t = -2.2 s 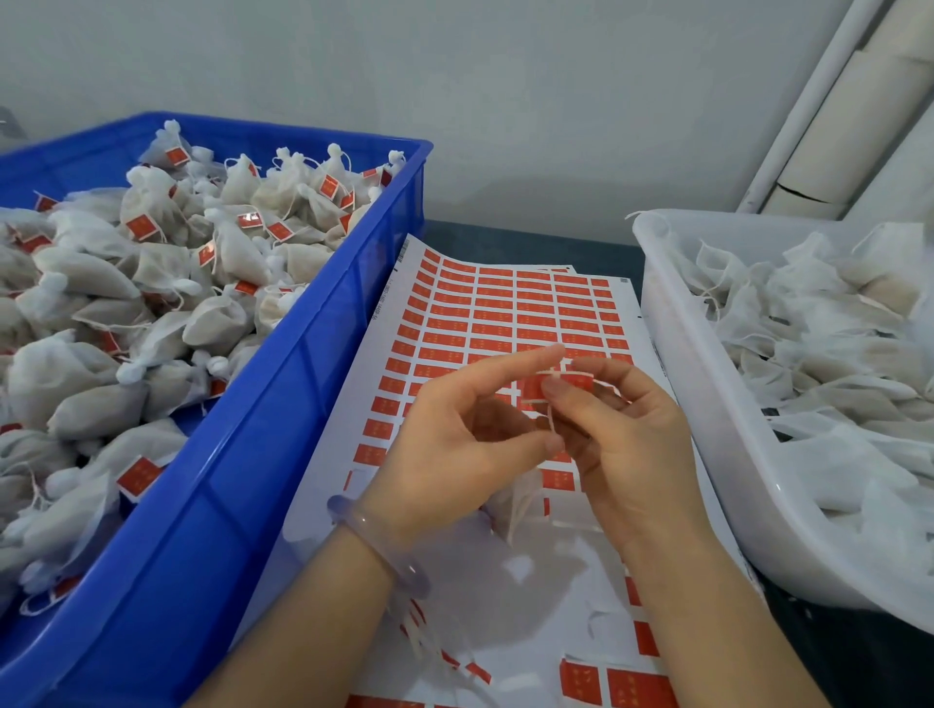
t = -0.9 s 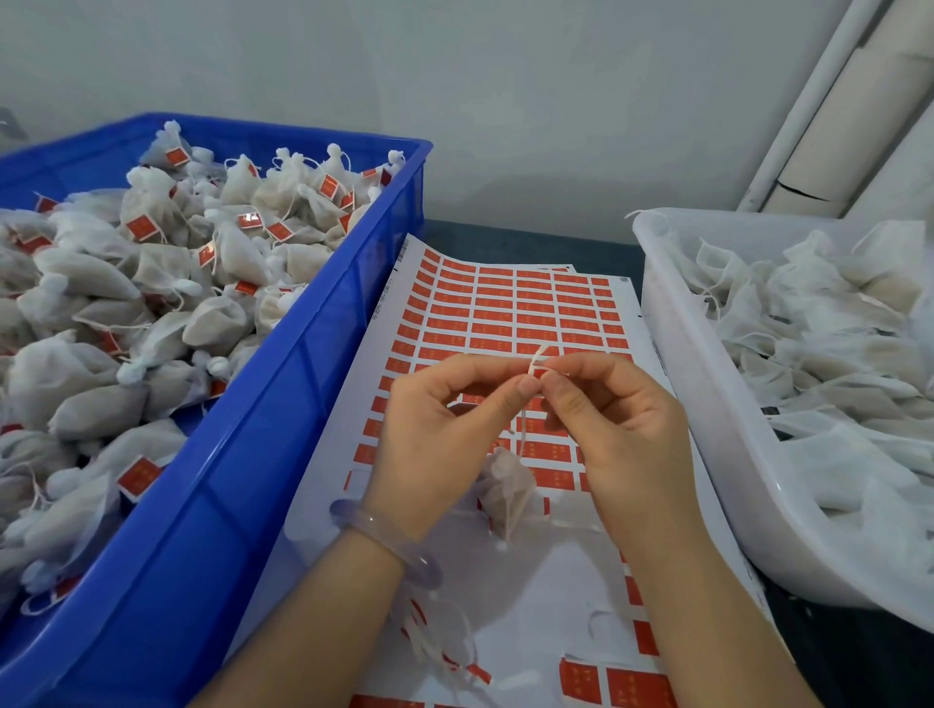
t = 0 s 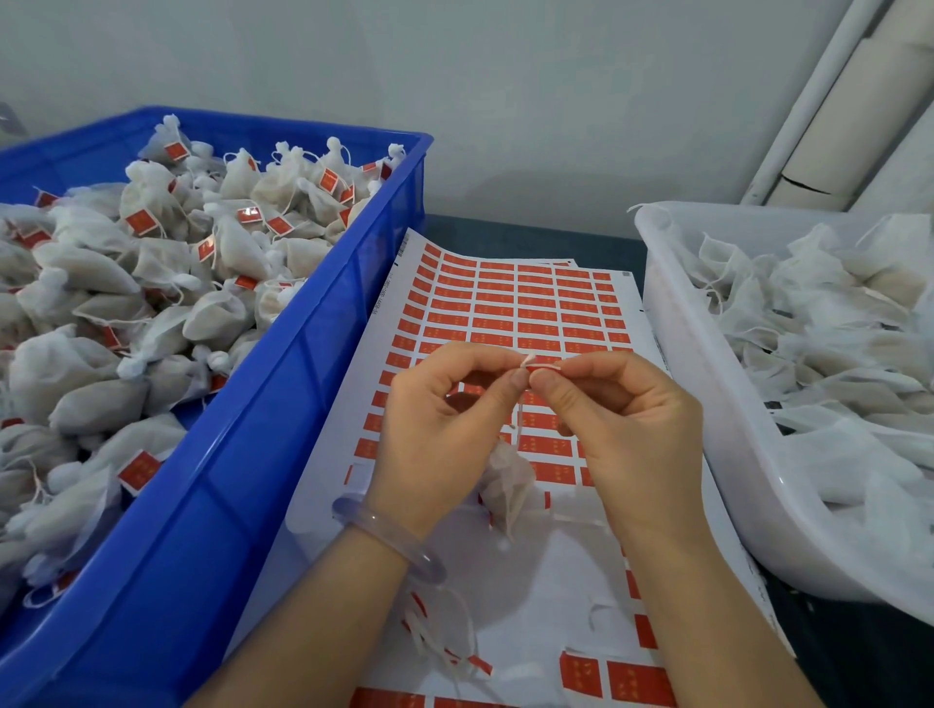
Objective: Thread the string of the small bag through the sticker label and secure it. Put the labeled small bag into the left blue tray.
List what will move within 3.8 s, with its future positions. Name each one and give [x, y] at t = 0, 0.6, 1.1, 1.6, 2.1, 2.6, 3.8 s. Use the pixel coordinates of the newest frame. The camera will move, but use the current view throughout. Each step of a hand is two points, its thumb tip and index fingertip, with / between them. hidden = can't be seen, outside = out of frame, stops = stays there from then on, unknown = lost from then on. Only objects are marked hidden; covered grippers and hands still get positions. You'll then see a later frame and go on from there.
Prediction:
small white drawstring bag: [506, 489] [506, 487] [504, 488] [504, 486] [515, 438] [497, 482] [261, 232]
red sticker label: [539, 369] [539, 370] [535, 371] [526, 375] [479, 342] [516, 373] [172, 235]
left hand: [532, 373]/[539, 348] [531, 366]/[544, 349] [528, 365]/[538, 349] [520, 365]/[531, 350] [461, 333]/[468, 329] [523, 365]/[527, 360] [429, 336]/[447, 336]
right hand: [545, 377]/[558, 357] [548, 372]/[565, 354] [540, 379]/[544, 366] [553, 377]/[543, 358] [489, 403]/[494, 406] [534, 385]/[529, 365] [326, 196]/[308, 142]

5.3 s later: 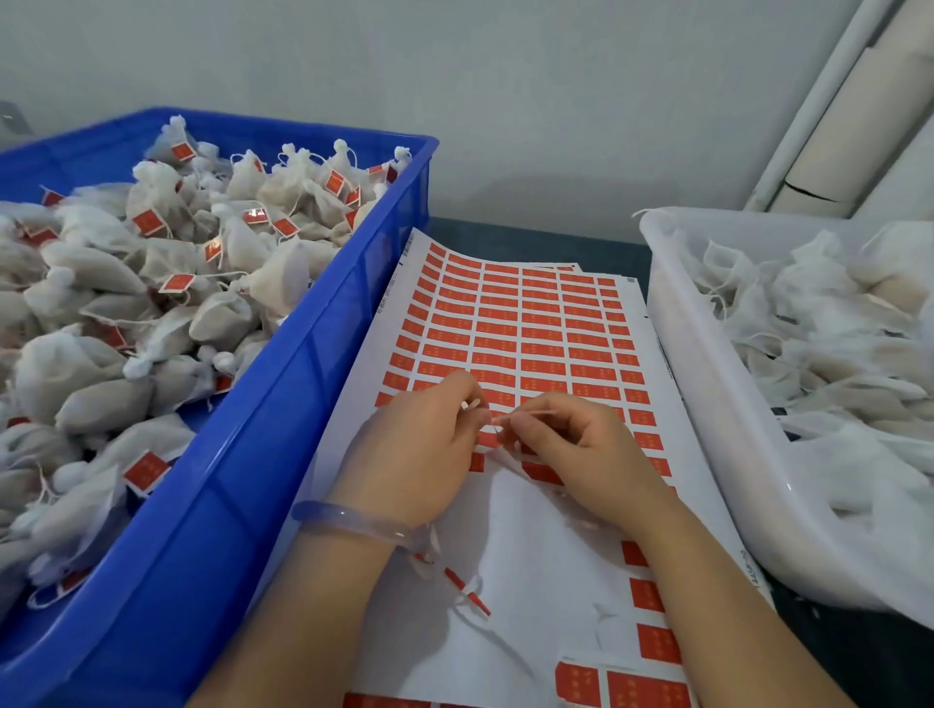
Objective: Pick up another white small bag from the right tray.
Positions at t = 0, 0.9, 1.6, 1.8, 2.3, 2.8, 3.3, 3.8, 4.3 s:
thin white scrap strip of sticker paper: [514, 416] [585, 381] [525, 511] [517, 543] [527, 554] [533, 487] [593, 418] [515, 560] [510, 521]
left hand: [495, 407]/[493, 381] [485, 385]/[487, 384] [507, 481]/[495, 469] [498, 467]/[493, 447] [490, 489]/[484, 480] [486, 518]/[471, 514] [493, 451]/[466, 487] [436, 392]/[432, 397] [444, 400]/[443, 405]
right hand: [506, 410]/[498, 422] [587, 362]/[565, 368] [506, 494]/[503, 489] [490, 526]/[495, 518] [504, 522]/[502, 513] [513, 482]/[516, 473] [581, 387]/[580, 393] [497, 546]/[498, 544] [488, 539]/[496, 519]

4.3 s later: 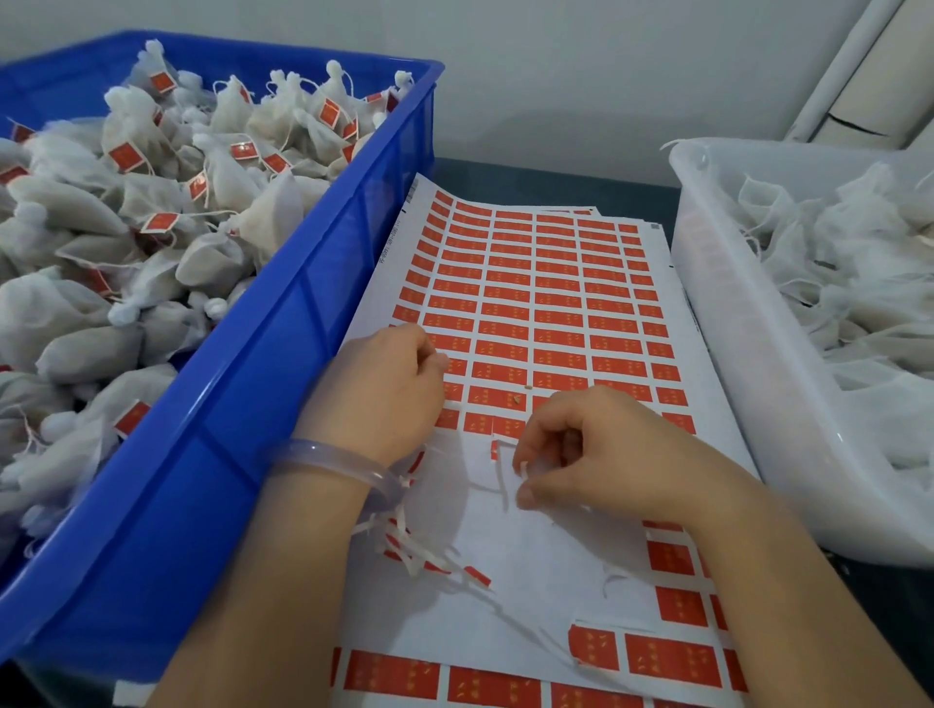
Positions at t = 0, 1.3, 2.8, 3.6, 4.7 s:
thin white scrap strip of sticker paper: [524, 474] [487, 456] [530, 445] [479, 489] [559, 398]
left hand: [453, 349]/[452, 354] [519, 407]/[494, 412] [496, 389]/[497, 369] [472, 406]/[466, 405] outside
right hand: [500, 492]/[509, 472] [481, 447]/[478, 444] [520, 469]/[530, 456] [456, 471]/[456, 474] [526, 338]/[530, 332]

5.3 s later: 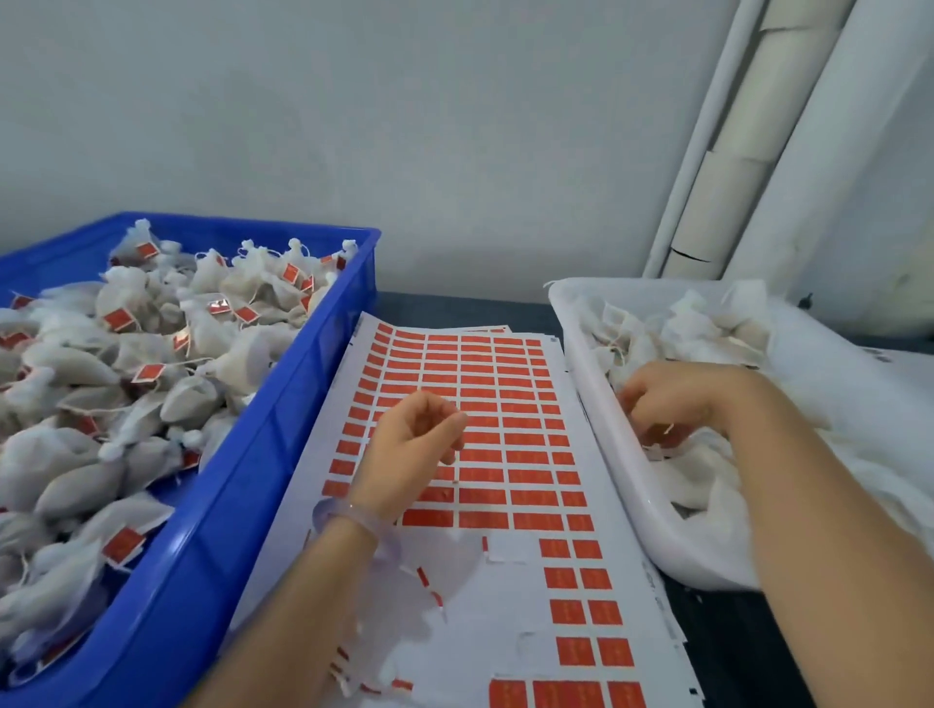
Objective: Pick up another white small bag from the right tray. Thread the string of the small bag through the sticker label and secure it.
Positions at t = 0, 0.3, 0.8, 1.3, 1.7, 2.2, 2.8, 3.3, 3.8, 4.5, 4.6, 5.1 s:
small white drawstring bag: hidden hidden hidden [695, 484] [687, 475] [687, 460] [690, 410] [463, 422] [444, 459] [449, 482] stops
left hand: [464, 409]/[464, 417] [455, 409]/[456, 416] [466, 407]/[480, 411] [468, 421]/[475, 419] [468, 431]/[477, 422] [468, 433]/[477, 432] [471, 436]/[480, 434] [427, 390]/[435, 361] [429, 399]/[432, 398] [453, 419]/[459, 421] [452, 426]/[462, 426] [455, 425]/[471, 433]
right hand: [633, 440]/[617, 440] [619, 378]/[616, 406] [519, 349]/[510, 395] [650, 476]/[623, 458] [695, 459]/[717, 450] [697, 444]/[693, 447] [709, 362]/[700, 384] [479, 367]/[468, 369] [468, 408]/[459, 411] [436, 436]/[425, 423] [471, 416]/[433, 416] [465, 422]/[462, 401]

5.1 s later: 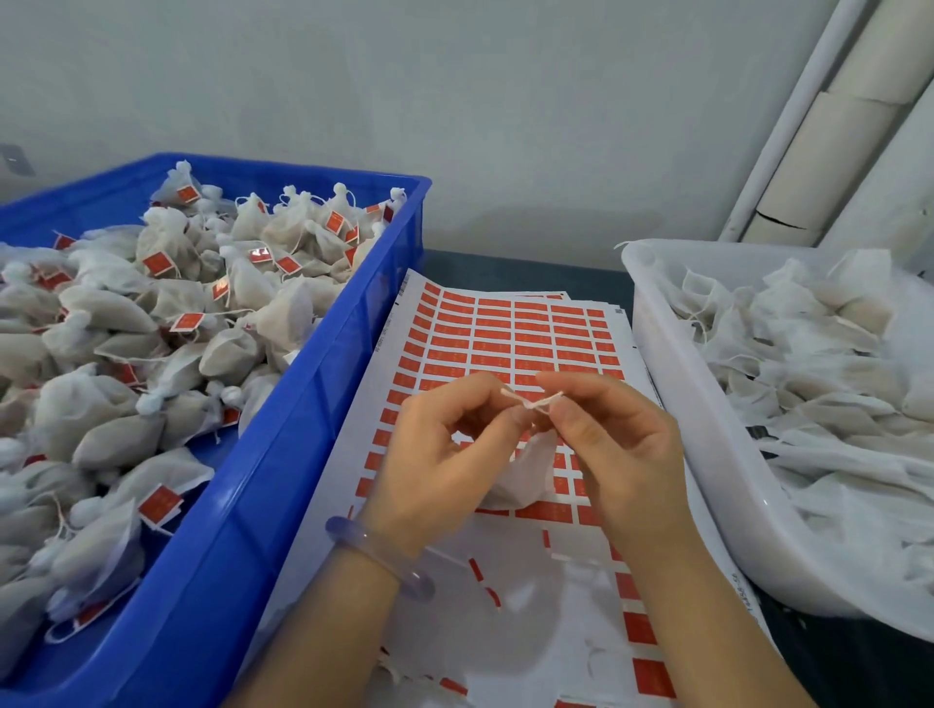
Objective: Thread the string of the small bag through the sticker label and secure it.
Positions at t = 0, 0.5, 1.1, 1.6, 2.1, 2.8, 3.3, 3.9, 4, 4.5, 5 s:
small white drawstring bag: [522, 470] [493, 467] [488, 465] [486, 464] [498, 463] [513, 468] [531, 452] [520, 456] [516, 457] [507, 434] [542, 447]
left hand: [530, 402]/[550, 413] [482, 364]/[500, 376] [481, 360]/[491, 368] [477, 356]/[489, 363] [487, 366]/[500, 357] [425, 337]/[441, 337] [548, 391]/[525, 335] [543, 417]/[548, 388] [544, 409]/[544, 400] [522, 417]/[528, 391] [519, 417]/[521, 414]
right hand: [545, 399]/[541, 374] [588, 402]/[561, 388] [520, 567]/[515, 558] [512, 661]/[520, 646] [466, 410]/[465, 378] [501, 413]/[498, 409] [533, 396]/[532, 392] [594, 370]/[573, 380] [579, 375]/[569, 387] [540, 405]/[527, 409] [536, 402]/[530, 415]

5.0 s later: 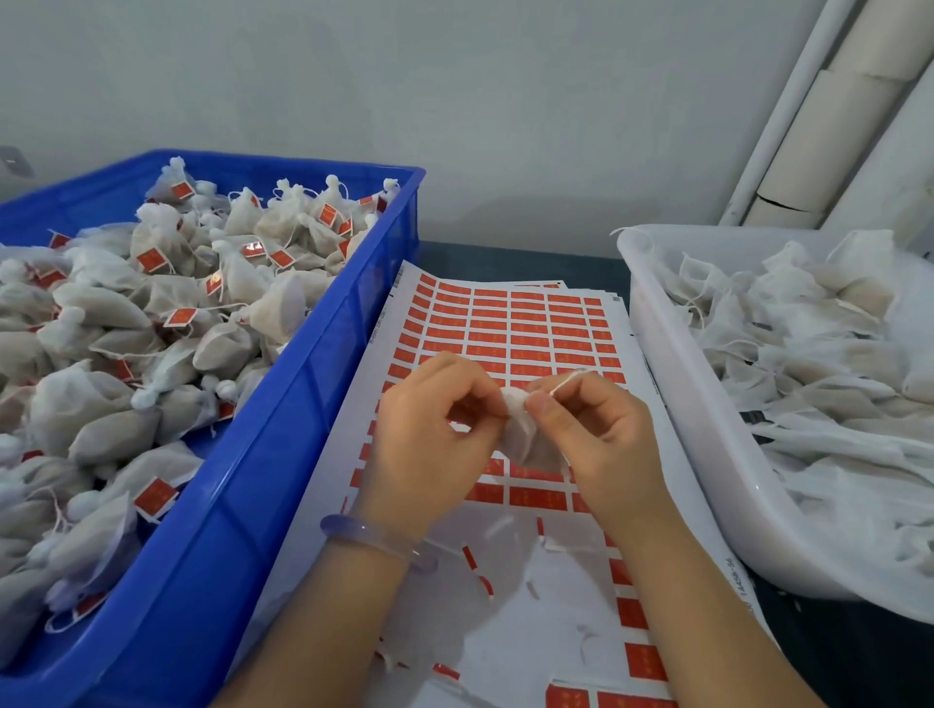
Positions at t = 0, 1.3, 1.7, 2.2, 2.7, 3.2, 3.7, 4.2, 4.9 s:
small white drawstring bag: [531, 434] [511, 446] [503, 450] [506, 449] [508, 444] [522, 429] [513, 439] [503, 453] [528, 462]
left hand: [509, 404]/[511, 401] [524, 389]/[526, 397] [508, 396]/[526, 405] [508, 392]/[521, 400] [494, 380]/[496, 373] [496, 382]/[513, 393] [493, 383]/[507, 369] [508, 393]/[521, 401] [533, 426]/[530, 419]
right hand: [525, 388]/[520, 402] [525, 390]/[510, 389] [510, 388]/[492, 390] [506, 396]/[487, 398] [498, 396]/[501, 402] [518, 387]/[519, 397] [498, 400]/[503, 385] [522, 399]/[526, 406] [528, 386]/[524, 380]

